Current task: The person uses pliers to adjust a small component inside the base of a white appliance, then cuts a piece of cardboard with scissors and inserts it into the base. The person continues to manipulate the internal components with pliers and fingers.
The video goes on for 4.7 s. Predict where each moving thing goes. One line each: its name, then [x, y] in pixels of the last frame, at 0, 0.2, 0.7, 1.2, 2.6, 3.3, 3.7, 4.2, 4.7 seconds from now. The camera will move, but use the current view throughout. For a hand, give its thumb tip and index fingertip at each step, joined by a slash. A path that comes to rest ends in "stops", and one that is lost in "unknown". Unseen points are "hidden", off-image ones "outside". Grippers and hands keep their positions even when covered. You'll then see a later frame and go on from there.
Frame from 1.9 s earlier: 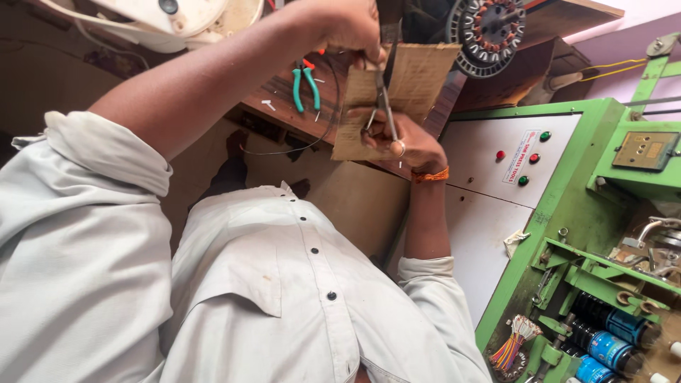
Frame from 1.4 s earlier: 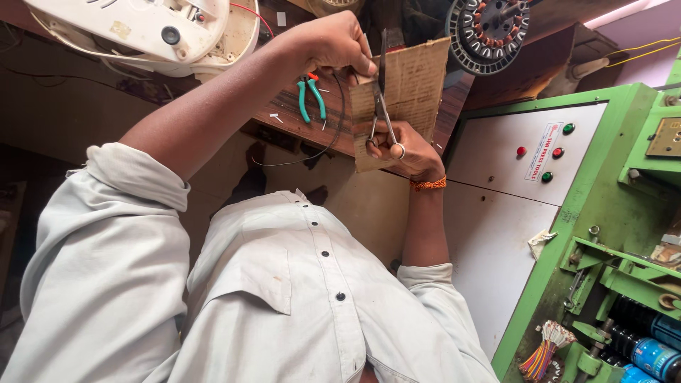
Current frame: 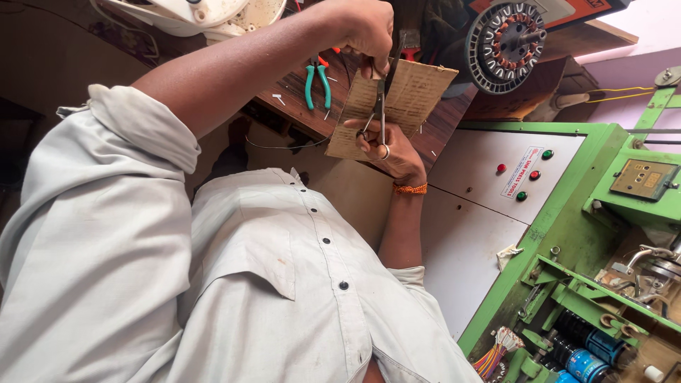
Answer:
metal scissors: [380, 104] [376, 103] [373, 112] [382, 120] [376, 120] stops
brown cardboard sheet: [398, 104] [393, 105] [353, 127] [338, 105] stops
small folded cardboard piece: hidden hidden hidden [350, 109] [272, 116] [284, 103] [284, 89] [293, 104] [285, 121]
left hand: [384, 75]/[380, 72] [380, 74]/[375, 73] [380, 81]/[373, 86] [356, 103]/[356, 103] [269, 121]/[276, 113] [282, 121]/[287, 80] [276, 118]/[279, 74] [284, 115]/[291, 95] [287, 131]/[280, 122]
right hand: [372, 147]/[336, 116] [362, 146]/[332, 118] [339, 136]/[340, 136] [362, 122]/[367, 111] [279, 113]/[280, 101] [299, 105]/[301, 82] [290, 96]/[301, 77] [295, 107]/[302, 102] [295, 124]/[299, 124]

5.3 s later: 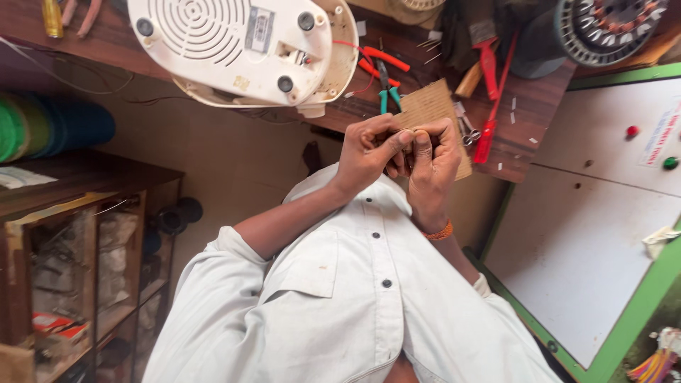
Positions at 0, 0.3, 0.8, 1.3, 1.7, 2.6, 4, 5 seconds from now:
small folded cardboard piece: [411, 138] [401, 131] [387, 119] [378, 139] [364, 84] [316, 42] [292, 38] [292, 38]
left hand: [407, 133]/[405, 141] [353, 99]/[365, 103] [383, 128]/[389, 120] [384, 135]/[387, 128] [335, 128]/[338, 114] [273, 121]/[278, 112] [289, 107]/[288, 98] [334, 91]/[307, 50]
right hand: [428, 127]/[424, 135] [482, 94]/[473, 99] [421, 96]/[412, 80] [394, 134]/[396, 130] [394, 81]/[392, 77] [357, 36]/[343, 40] [384, 20]/[389, 17] [411, 103]/[408, 104]

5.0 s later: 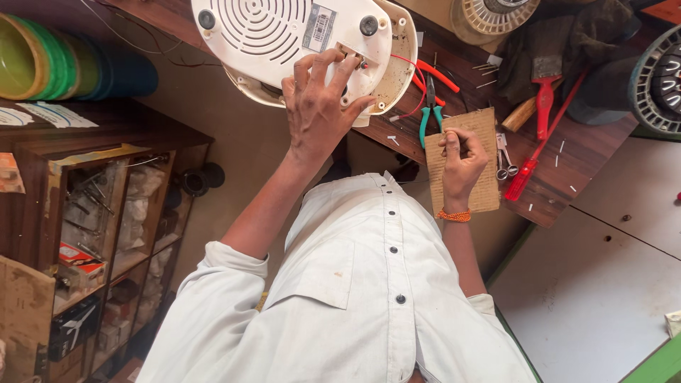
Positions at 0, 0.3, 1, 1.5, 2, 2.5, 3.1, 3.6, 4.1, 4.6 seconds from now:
white vented appliance base plate: [293, 37] [293, 37] [293, 37] [293, 37] [291, 25] [302, 45] [319, 76] [323, 124] [332, 142] [339, 146]
left hand: [374, 103]/[356, 59] [367, 93]/[353, 60] [364, 97]/[351, 62] [349, 132]/[356, 77] [328, 72]/[377, 53] unknown
right hand: [449, 127]/[447, 126] [451, 121]/[448, 120] [462, 123]/[457, 123] [465, 117]/[455, 118] [464, 108]/[452, 110] [486, 100]/[473, 100] [470, 124]/[462, 72] [441, 114]/[451, 96] [448, 123]/[464, 118] [445, 121]/[458, 118]

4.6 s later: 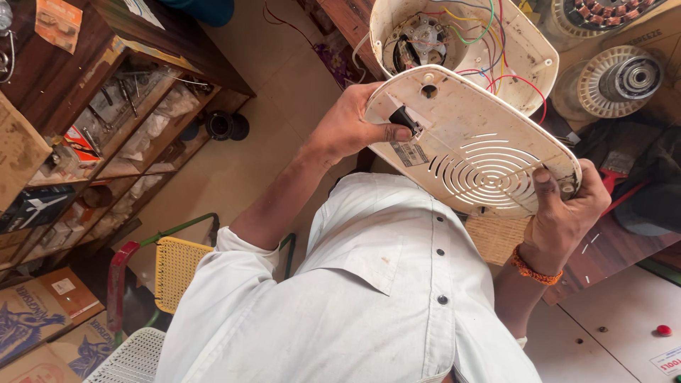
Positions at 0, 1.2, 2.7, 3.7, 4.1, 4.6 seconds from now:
white vented appliance base plate: [471, 140] [459, 140] [440, 119] [446, 117] [458, 119] [460, 124]
left hand: [408, 140]/[414, 102] [406, 135]/[406, 88] [397, 68]/[403, 55] [404, 65]/[411, 53] [406, 89]/[419, 68] [409, 121]/[417, 72]
right hand: [540, 168]/[548, 170] [532, 156]/[534, 153] [514, 131]/[508, 112] [518, 128]/[513, 109] [538, 142]/[532, 126] [543, 146]/[539, 127]

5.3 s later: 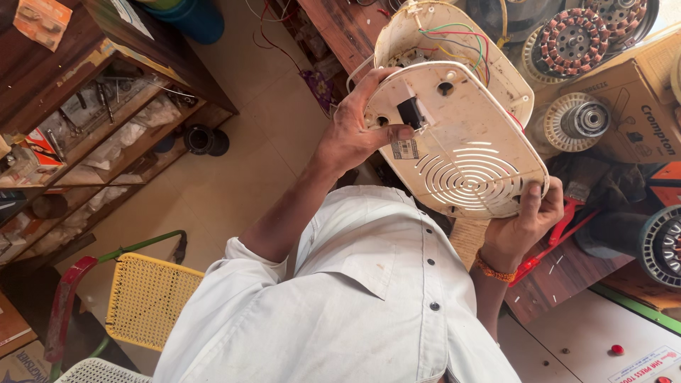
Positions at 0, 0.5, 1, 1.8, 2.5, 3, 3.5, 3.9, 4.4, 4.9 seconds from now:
small folded cardboard piece: hidden hidden [348, 134] [380, 28] [390, 107] [410, 155] [414, 159] [342, 162] [367, 169] hidden
white vented appliance base plate: [458, 140] [432, 171] [411, 159] [411, 68] [361, 143] [370, 171] [371, 177] [304, 178] [320, 190] [317, 211]
left hand: [415, 138]/[401, 78] [371, 138]/[373, 79] [319, 114]/[297, 113] [346, 92]/[325, 23] [371, 117]/[366, 82] [399, 146]/[406, 116] [407, 144]/[421, 104] [331, 146]/[349, 110] [355, 160]/[381, 106] [369, 188]/[388, 150]
right hand: [539, 184]/[531, 184] [502, 231]/[511, 222] [455, 224]/[465, 216] [423, 154]/[430, 149] [434, 144]/[437, 137] [459, 153]/[466, 142] [452, 160]/[458, 151] [507, 191]/[509, 191] [467, 184]/[511, 158] [448, 186]/[489, 157]

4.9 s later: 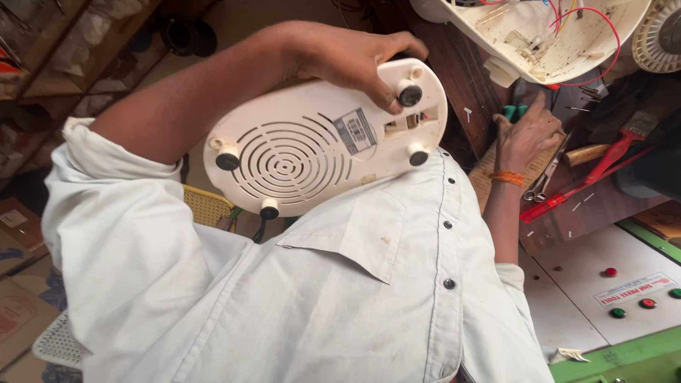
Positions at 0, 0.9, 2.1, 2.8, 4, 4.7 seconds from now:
white vented appliance base plate: [325, 144] [321, 138] [322, 142] [314, 151] stops
teal-handled needle-nose pliers: [515, 109] [631, 100] [508, 185] [492, 150] [480, 126] [482, 131]
left hand: [392, 116]/[420, 58] [389, 105]/[383, 94] [387, 111]/[381, 101] [389, 131]/[386, 110] [389, 122]/[379, 112] [394, 126]/[385, 105]
right hand: [486, 104]/[551, 66] [654, 69]/[661, 63] [482, 174]/[487, 145] [511, 185]/[508, 132] [506, 141]/[491, 94] [509, 152]/[508, 109]

